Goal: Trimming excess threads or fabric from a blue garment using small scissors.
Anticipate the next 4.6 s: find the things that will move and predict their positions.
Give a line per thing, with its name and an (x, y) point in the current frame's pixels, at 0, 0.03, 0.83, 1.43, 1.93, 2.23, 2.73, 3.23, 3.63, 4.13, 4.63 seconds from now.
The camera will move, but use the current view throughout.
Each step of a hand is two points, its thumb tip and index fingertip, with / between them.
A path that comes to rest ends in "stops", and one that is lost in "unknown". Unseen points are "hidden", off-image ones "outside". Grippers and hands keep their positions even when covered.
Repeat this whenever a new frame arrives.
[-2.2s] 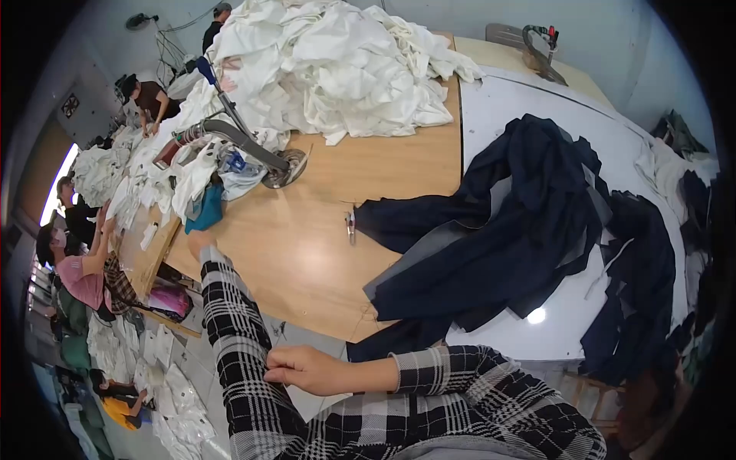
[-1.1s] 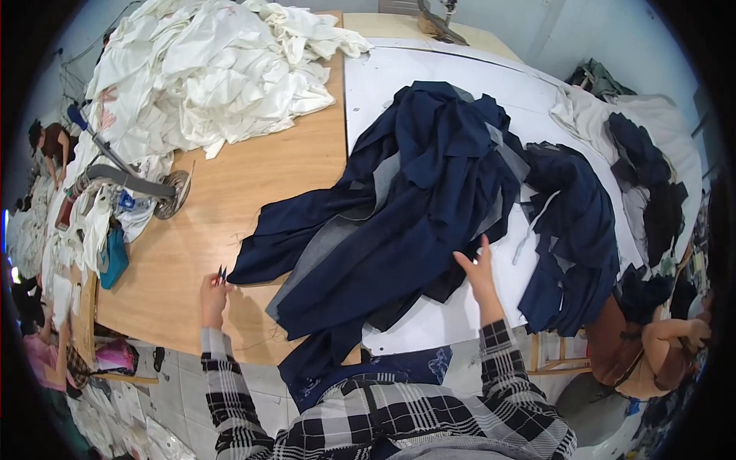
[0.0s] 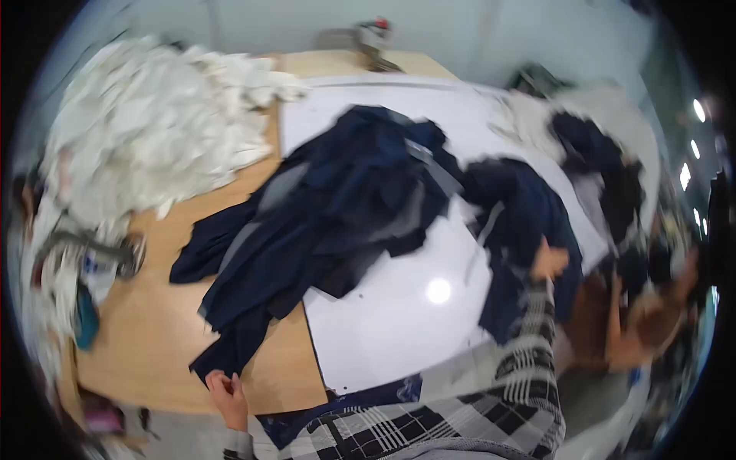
small thread snips: hidden hidden hidden hidden (110, 399) (75, 367) (145, 405) (192, 420) (180, 413) (191, 405) (201, 398)
navy garment with clear patch: (531, 230) (524, 230) (350, 307) (333, 341) (149, 410) (183, 292) (244, 298) (200, 330) (219, 316) stops
left hand: (236, 373)/(229, 380) (241, 370)/(233, 377) (223, 376)/(223, 370) (254, 336)/(252, 337) (142, 343)/(138, 342) (119, 296)/(114, 290) (268, 390)/(258, 390) (234, 397)/(227, 389) (220, 390)/(216, 387) (281, 415)/(276, 410) (240, 384)/(242, 382)
right hand: (544, 242)/(559, 251) (550, 249)/(562, 253) (328, 333)/(343, 323) (363, 361)/(367, 339) (479, 177)/(474, 155) (291, 56)/(295, 46) (278, 332)/(283, 331) (252, 336)/(229, 345) (255, 342)/(254, 348) (253, 360)/(247, 364) (266, 328)/(251, 334)

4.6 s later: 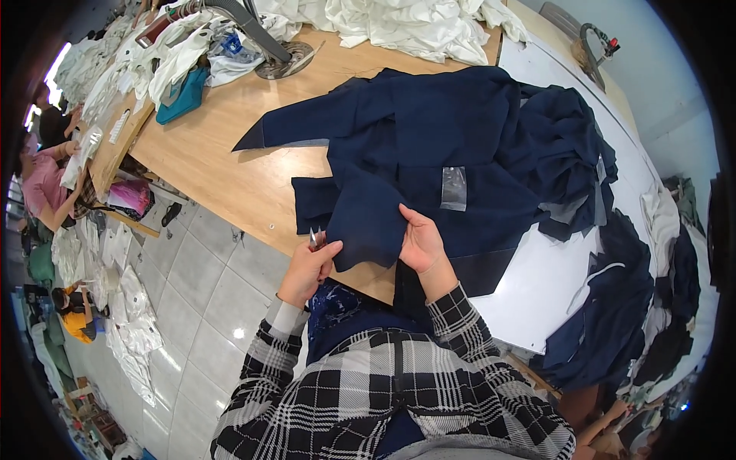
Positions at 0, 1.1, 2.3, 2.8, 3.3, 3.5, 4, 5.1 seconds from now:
small thread snips: (315, 240) (268, 210) (334, 234) (342, 238) (348, 231) (355, 231) (359, 234) (373, 260)
navy garment with clear patch: (414, 167) (410, 164) (391, 175) (400, 176) (401, 175) (404, 176) stops
left hand: (337, 245)/(336, 243) (287, 209)/(275, 195) (355, 246)/(354, 244) (363, 250)/(363, 250) (374, 239)/(373, 244) (379, 238)/(378, 246) (384, 238)/(384, 241) (377, 270)/(363, 251)
right hand: (404, 205)/(381, 202) (406, 209)/(400, 193) (382, 248)/(379, 227) (393, 251)/(387, 249) (402, 257)/(396, 251) (404, 256)/(400, 248) (400, 274)/(393, 262) (392, 265)/(384, 238)

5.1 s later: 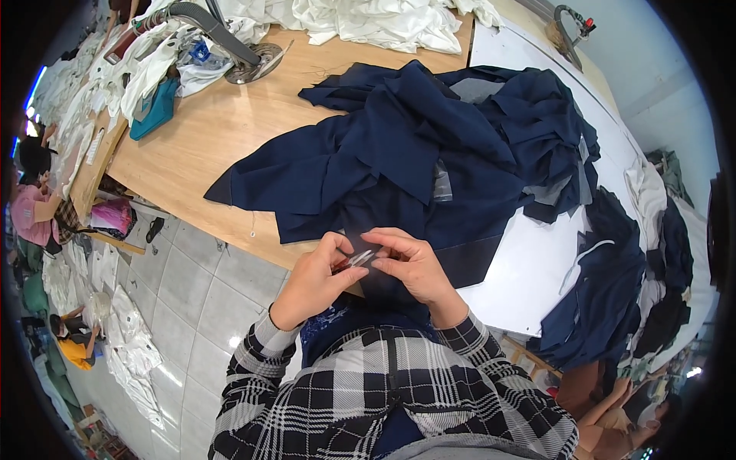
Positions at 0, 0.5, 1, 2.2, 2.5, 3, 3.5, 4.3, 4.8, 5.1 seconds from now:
small thread snips: (358, 260) (355, 263) (359, 265) (357, 246) (361, 248) (373, 242) (379, 249) (373, 237) (374, 241) (367, 234)
navy garment with clear patch: (385, 172) (383, 174) (384, 175) (387, 173) (389, 174) (392, 172) (396, 173) stops
left hand: (362, 270)/(347, 252) (360, 274)/(343, 255) (362, 274)/(347, 257) (384, 264)/(383, 256) (384, 263)/(390, 257) (391, 274)/(387, 265) (397, 271)/(385, 263) (397, 259)/(390, 254) (398, 259)/(393, 254) (394, 249)/(388, 247)
right hand: (377, 264)/(366, 237) (378, 264)/(365, 236) (378, 267)/(364, 235) (402, 257)/(403, 209) (411, 261)/(412, 209) (413, 264)/(408, 213) (420, 245)/(421, 236) (412, 255)/(414, 229) stops

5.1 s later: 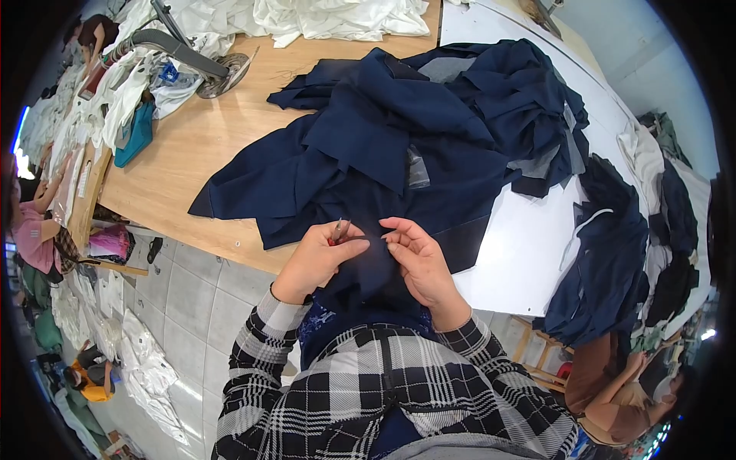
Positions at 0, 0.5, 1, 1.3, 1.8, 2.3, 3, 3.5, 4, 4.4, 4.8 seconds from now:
small thread snips: (339, 231) (336, 226) (333, 224) (329, 226) (338, 236) (326, 234) (315, 222) (311, 222) (321, 218) (369, 238) (369, 243)
left hand: (368, 244)/(363, 243) (361, 238)/(358, 236) (358, 232)/(356, 229) (355, 230)/(351, 227) (366, 250)/(366, 240) (354, 246)/(362, 240) (344, 233)/(349, 226) (343, 232)/(345, 224) (338, 222)/(328, 209) (376, 244)/(380, 247) (378, 250)/(376, 258)
right hand: (389, 246)/(383, 221) (382, 258)/(374, 223) (389, 245)/(391, 207) (382, 249)/(386, 208) (387, 245)/(392, 209) (379, 256)/(370, 244) (370, 245)/(368, 237) (370, 236)/(369, 228) (393, 230)/(386, 227) stops

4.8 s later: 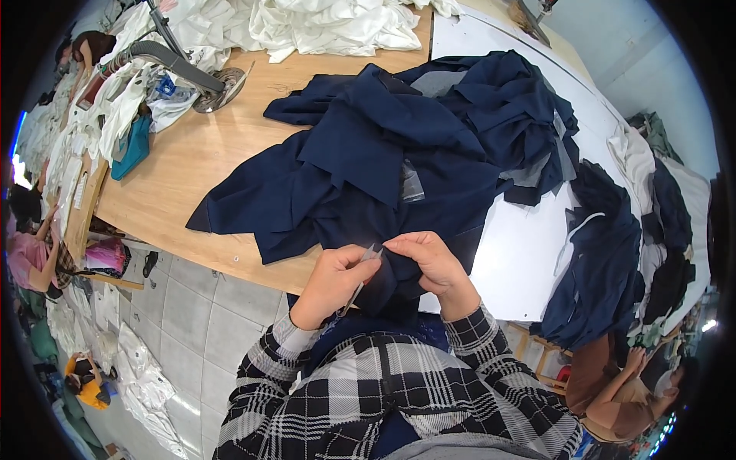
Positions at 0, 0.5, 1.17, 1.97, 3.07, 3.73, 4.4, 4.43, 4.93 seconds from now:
left hand: (376, 263)/(375, 270) (377, 261)/(379, 268) (378, 263)/(380, 267) (380, 260)/(382, 265) (379, 255)/(380, 264) (382, 262)/(369, 243) (383, 267)/(373, 246) stops

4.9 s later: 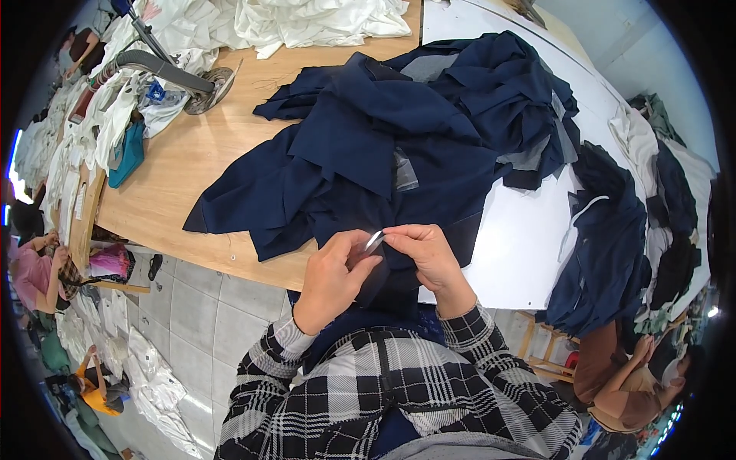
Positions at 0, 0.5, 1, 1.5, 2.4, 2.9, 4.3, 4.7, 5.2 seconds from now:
small thread snips: (371, 243) (372, 243) (371, 247) (365, 241) (347, 234) (345, 227) (376, 242) stops
left hand: (378, 259)/(367, 238) (376, 258)/(366, 239) (375, 261)/(365, 243) (369, 256)/(363, 238) (371, 246)/(371, 243) (368, 242)/(364, 233) (384, 256)/(373, 242) stops

